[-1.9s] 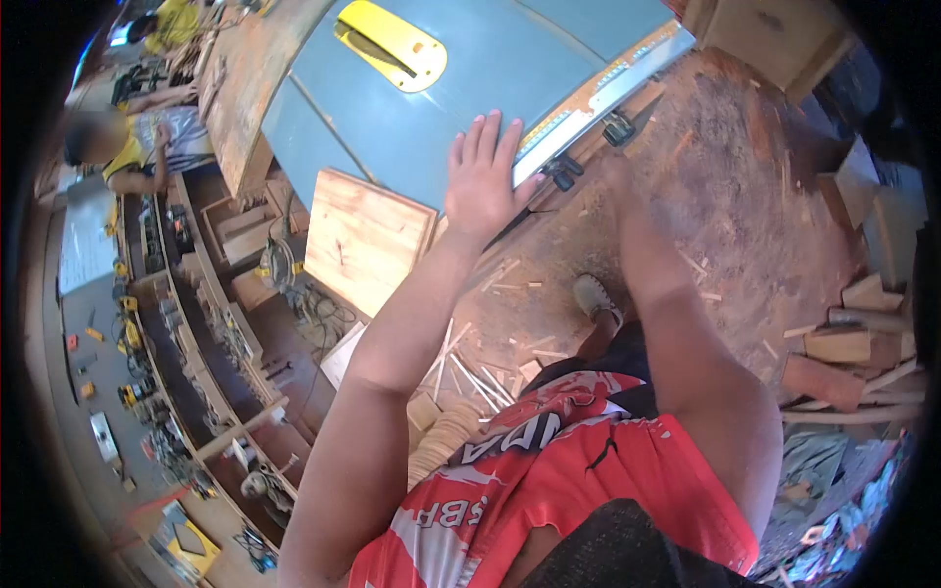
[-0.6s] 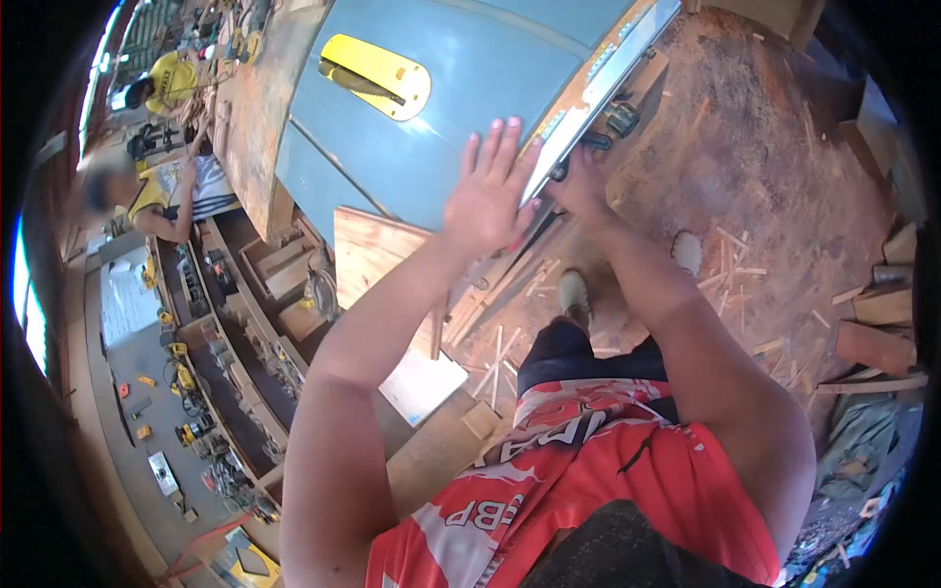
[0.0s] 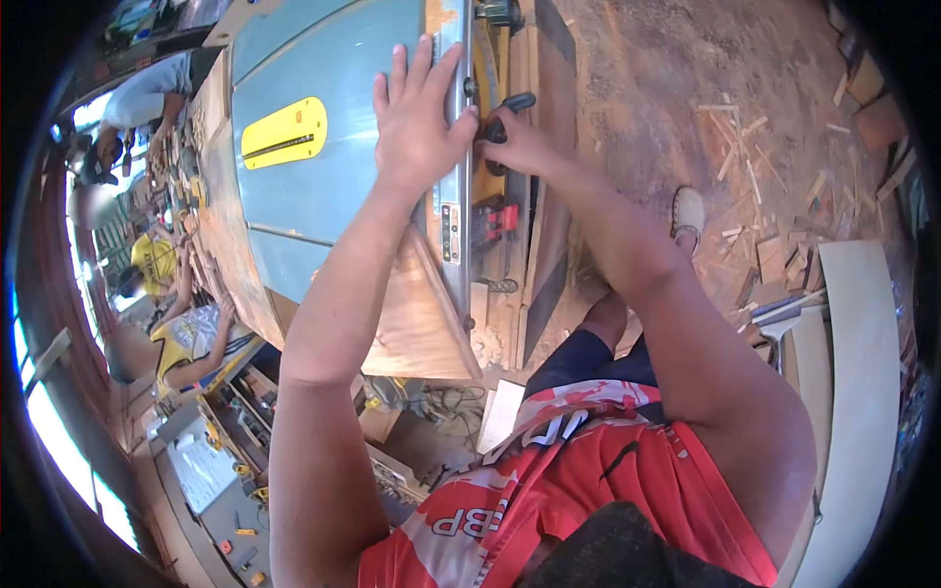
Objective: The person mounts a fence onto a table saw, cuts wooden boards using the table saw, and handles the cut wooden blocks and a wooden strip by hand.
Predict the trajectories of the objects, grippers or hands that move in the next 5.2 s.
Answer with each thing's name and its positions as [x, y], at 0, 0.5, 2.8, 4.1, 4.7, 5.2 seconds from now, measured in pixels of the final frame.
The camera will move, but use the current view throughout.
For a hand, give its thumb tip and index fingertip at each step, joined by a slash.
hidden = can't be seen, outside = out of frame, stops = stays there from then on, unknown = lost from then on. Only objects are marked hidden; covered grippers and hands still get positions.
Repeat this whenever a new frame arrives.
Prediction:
left hand: [468, 105]/[458, 41] [464, 101]/[451, 42] [443, 39]/[399, 5] [296, 14]/[263, 53] [306, 23]/[268, 61] [288, 15]/[253, 58]
right hand: [479, 144]/[493, 115] [475, 151]/[498, 121] [776, 84]/[771, 57] outside outside outside

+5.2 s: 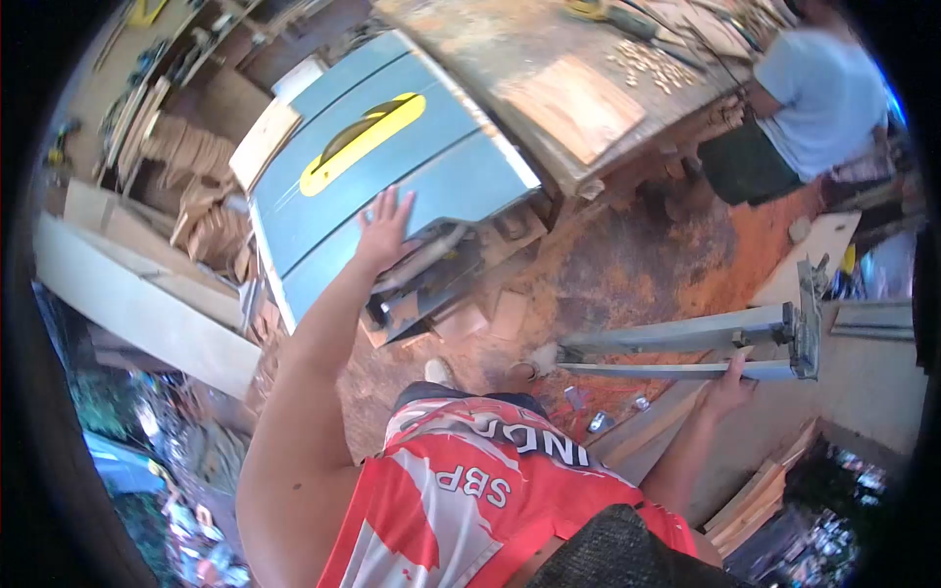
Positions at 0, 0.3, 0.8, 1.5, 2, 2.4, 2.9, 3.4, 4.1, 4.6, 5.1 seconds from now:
silver metal rip fence: [688, 344] [638, 316] [434, 370] [387, 261] [400, 240] [398, 239] [409, 243] [407, 243] [402, 239] [414, 241] [411, 238]
left hand: [416, 241]/[410, 188] [386, 284]/[376, 246] [304, 399]/[314, 368] [264, 348]/[252, 333] [271, 312]/[260, 295] [267, 302]/[253, 282] [256, 276]/[258, 271] [244, 273]/[258, 276] [246, 271]/[261, 275] [252, 251]/[256, 246] [252, 262]/[261, 255]
right hand: [740, 354]/[749, 351] [793, 374]/[779, 363] unknown

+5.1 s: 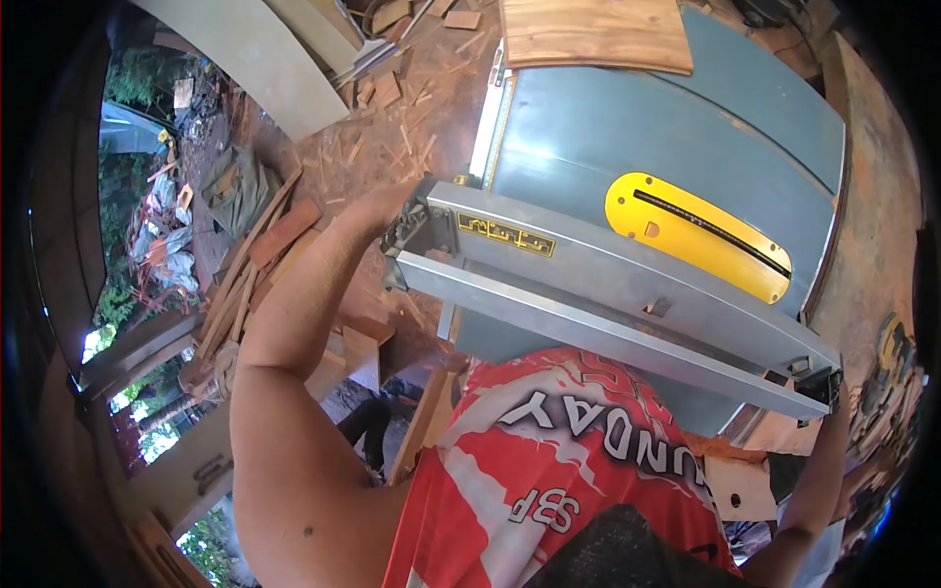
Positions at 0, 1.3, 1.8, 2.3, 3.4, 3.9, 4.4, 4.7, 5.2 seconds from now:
silver metal rip fence: [625, 290] [619, 324] [610, 299] [638, 261] [639, 268] [638, 268] [640, 290] [604, 311] [604, 311]
left hand: [450, 211]/[464, 184] [469, 191]/[472, 157] [464, 193]/[459, 153] [478, 195]/[452, 157] [455, 285]/[470, 280] [473, 315]/[468, 290] [457, 286]/[470, 275] [454, 284]/[465, 285] [461, 297]/[458, 275]
right hand: [800, 346]/[804, 319] [788, 342]/[810, 313] [786, 337]/[808, 312] [808, 314]/[809, 300] [799, 307]/[814, 287] [794, 330]/[806, 316] [793, 375]/[777, 353] [773, 402]/[766, 376] [736, 397]/[761, 397]

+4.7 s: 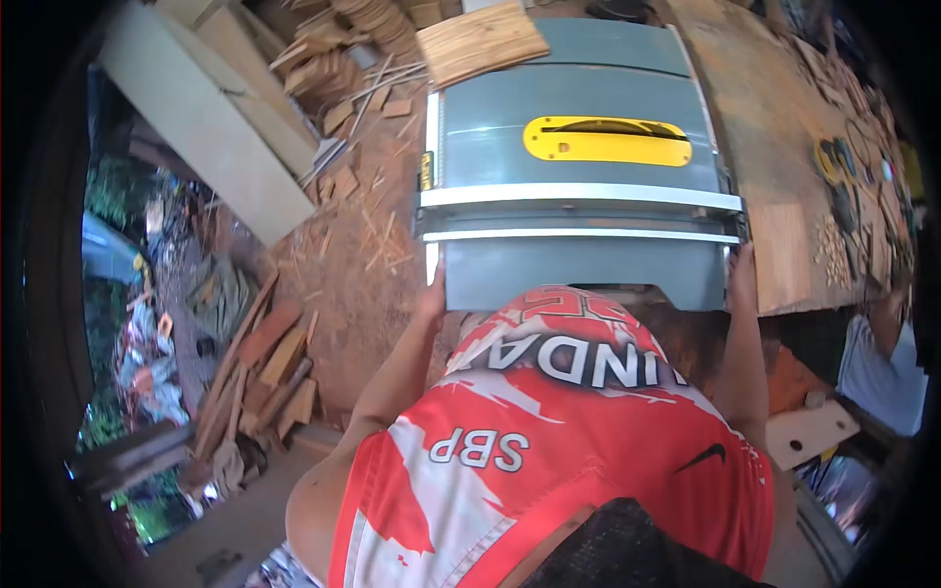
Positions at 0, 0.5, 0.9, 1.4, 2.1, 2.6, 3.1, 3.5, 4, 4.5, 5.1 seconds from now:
square wooden board: [481, 43] [481, 43] [481, 43] [481, 43] [481, 43] [481, 43] [496, 57] [496, 58] [505, 62] [526, 66] [531, 81]
left hand: [436, 257]/[447, 274] [445, 271]/[439, 263] [393, 242]/[389, 208] [359, 245]/[360, 221] [339, 139]/[353, 124] [422, 63]/[439, 51] [466, 64]/[491, 54] [462, 66]/[488, 58] [468, 58]/[498, 35] [492, 57]/[521, 37] [494, 57]/[523, 43]
right hand: [747, 239]/[732, 237] [714, 256]/[736, 248] [522, 290]/[550, 268] [478, 326]/[479, 328] [470, 280]/[489, 289] [431, 210]/[435, 210] [435, 217]/[444, 233] [433, 215]/[437, 224] [441, 219]/[448, 232] [449, 183]/[458, 203] [452, 154]/[456, 154]

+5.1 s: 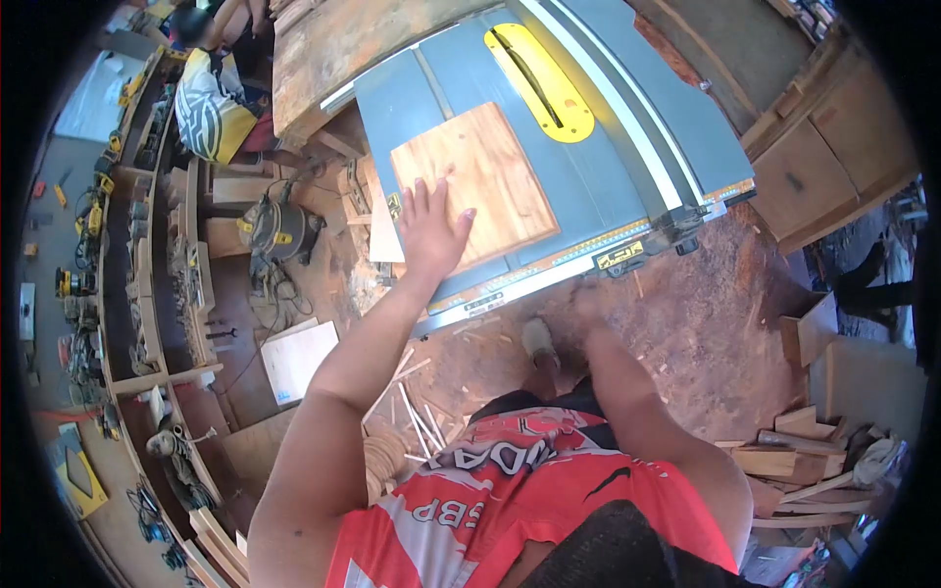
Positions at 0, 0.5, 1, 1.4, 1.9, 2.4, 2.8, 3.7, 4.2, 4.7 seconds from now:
square wooden board: [473, 188] [489, 191] [501, 194] [502, 193] [501, 193] [500, 193] [501, 194] [500, 195] [497, 194] [499, 141]
black crank handwheel: [585, 284] [571, 271] [573, 268] [583, 268] [591, 269] [586, 264] [577, 268] [574, 276] [588, 269] [589, 272]
left hand: [466, 213]/[437, 181] [454, 230]/[457, 195] [467, 225]/[465, 197] [469, 226]/[466, 198] [457, 216]/[444, 187] [462, 216]/[451, 187] [461, 216]/[449, 187] [463, 218]/[451, 190] [462, 219]/[451, 190] [469, 155]/[453, 132]
right hand: [580, 276]/[574, 277] [576, 272]/[577, 273] [580, 269]/[583, 270] [582, 267]/[588, 267] [587, 269]/[596, 267] [582, 267]/[586, 266] [577, 270]/[582, 270] [568, 281]/[585, 268] [578, 268]/[595, 259] [575, 272]/[593, 265]

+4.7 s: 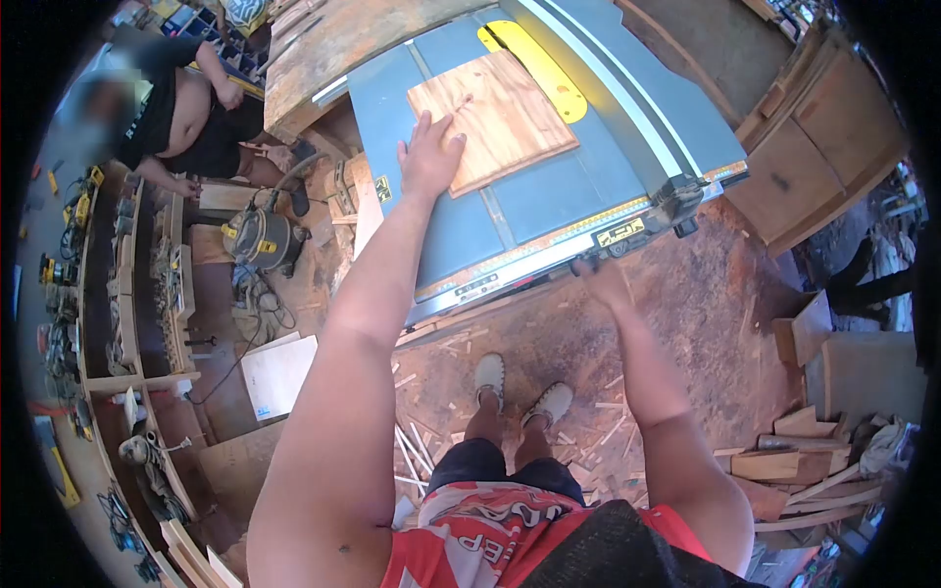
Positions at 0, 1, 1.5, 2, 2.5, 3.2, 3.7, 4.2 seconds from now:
silver metal rip fence: [610, 85] [610, 85] [610, 85] [608, 98] [580, 108] [627, 60] [589, 54] [639, 66]
square wooden board: [493, 122] [490, 120] [485, 116] [492, 116] [490, 120] [556, 185] [531, 179] [479, 138]
black crank handwheel: [585, 265] [570, 277] hidden hidden hidden hidden hidden hidden
left hand: [462, 134]/[447, 113] [454, 136]/[450, 115] [463, 136]/[449, 114] [466, 138]/[450, 110] [470, 146]/[441, 111] [573, 280]/[558, 203] [453, 223]/[446, 183] [364, 127]/[374, 125]
right hand: [572, 263]/[588, 258] [547, 278]/[560, 285] [627, 260]/[623, 259] [706, 187]/[696, 184] [719, 166]/[711, 161] [712, 201]/[711, 198] [627, 128]/[620, 83] [731, 181]/[722, 181]

